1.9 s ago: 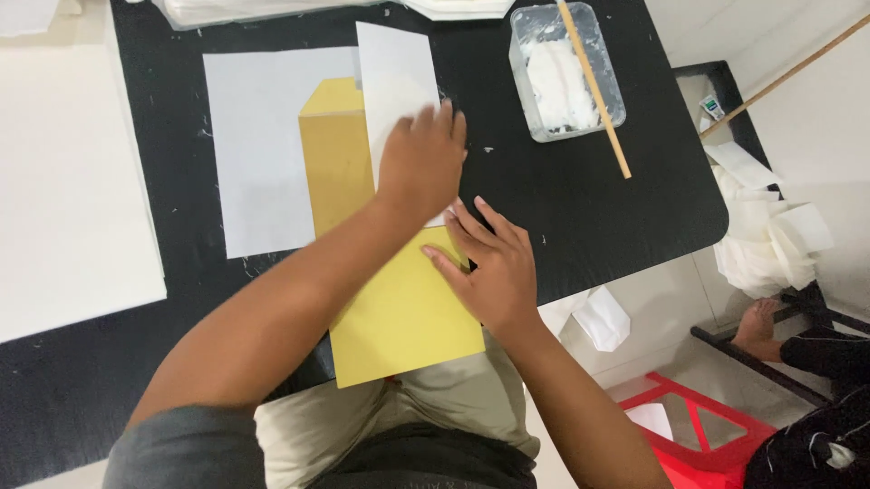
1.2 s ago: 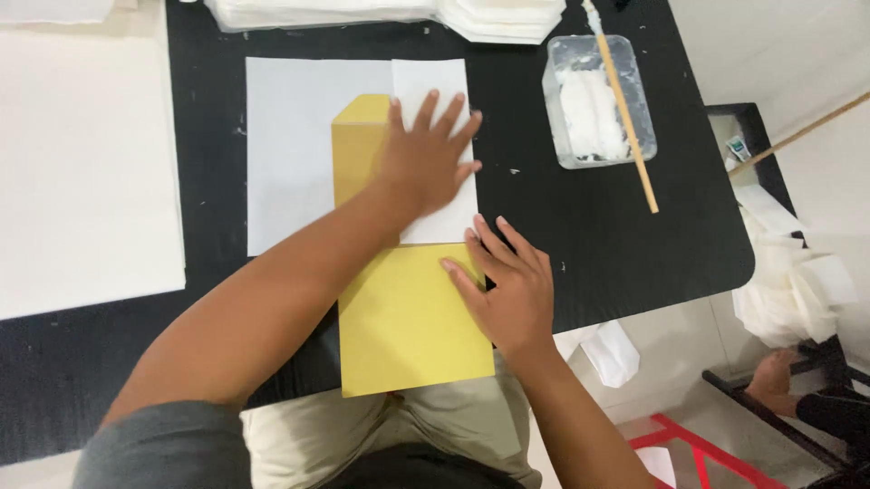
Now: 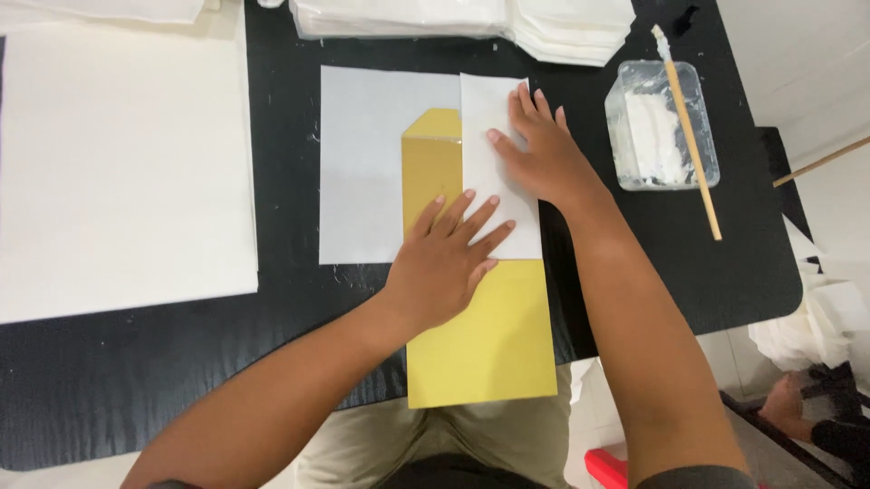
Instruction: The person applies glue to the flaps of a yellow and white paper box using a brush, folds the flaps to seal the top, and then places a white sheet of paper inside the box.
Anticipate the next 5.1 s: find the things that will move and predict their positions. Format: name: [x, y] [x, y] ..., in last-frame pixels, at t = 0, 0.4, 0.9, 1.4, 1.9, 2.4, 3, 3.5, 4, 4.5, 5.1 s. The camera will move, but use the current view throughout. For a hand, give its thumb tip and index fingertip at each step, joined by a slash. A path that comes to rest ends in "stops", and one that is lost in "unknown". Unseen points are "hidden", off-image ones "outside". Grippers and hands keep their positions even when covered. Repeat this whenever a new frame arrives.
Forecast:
white paper sheet: [435, 167] [435, 170] [433, 172] [432, 168] [436, 171] [440, 170] [469, 171] stops
left hand: [494, 264]/[511, 226] [495, 264]/[511, 224] [496, 267]/[507, 229] [385, 176]/[333, 130] [396, 183]/[371, 114] [366, 164]/[338, 141] [442, 145]/[435, 177] [461, 166]/[441, 180] [464, 192]/[464, 189] [475, 196]/[480, 153] [473, 195]/[476, 148]
right hand: [492, 136]/[514, 96] [494, 109]/[512, 73] [460, 144]/[466, 103] [467, 141]/[467, 103] [469, 138]/[467, 101] [470, 139]/[468, 101] [469, 138]/[469, 101] [473, 143]/[473, 104] [476, 143]/[469, 101] [489, 133]/[478, 87] [492, 125]/[476, 86]

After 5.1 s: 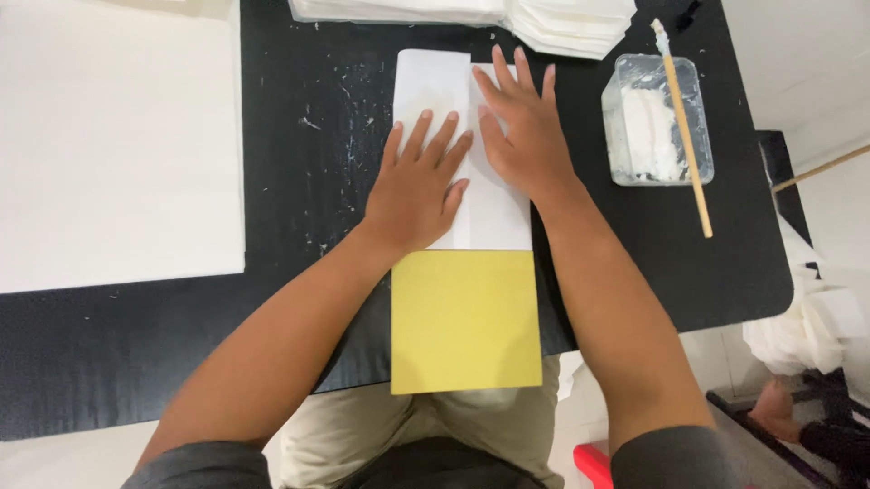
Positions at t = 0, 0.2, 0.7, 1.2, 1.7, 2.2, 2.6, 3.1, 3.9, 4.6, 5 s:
white paper sheet: [462, 155] [456, 156] [447, 154] [446, 156] [474, 164] [502, 164] [508, 158] stops
left hand: [465, 179]/[469, 132] [464, 180]/[462, 130] [464, 180]/[462, 149] [466, 189]/[467, 139] [480, 188]/[482, 144] [509, 184]/[506, 140] [520, 177]/[509, 130] [482, 129]/[454, 75] [489, 123]/[442, 75] [486, 267]/[450, 248] [494, 233]/[464, 163]
right hand: [485, 108]/[471, 68] [426, 125]/[413, 90] [357, 97]/[374, 58] [415, 202]/[425, 132] [473, 335]/[491, 268] [502, 274]/[506, 229] [510, 263]/[511, 221] [514, 261]/[514, 220] [514, 262]/[512, 221] [513, 261]/[514, 222] [511, 261]/[530, 209]

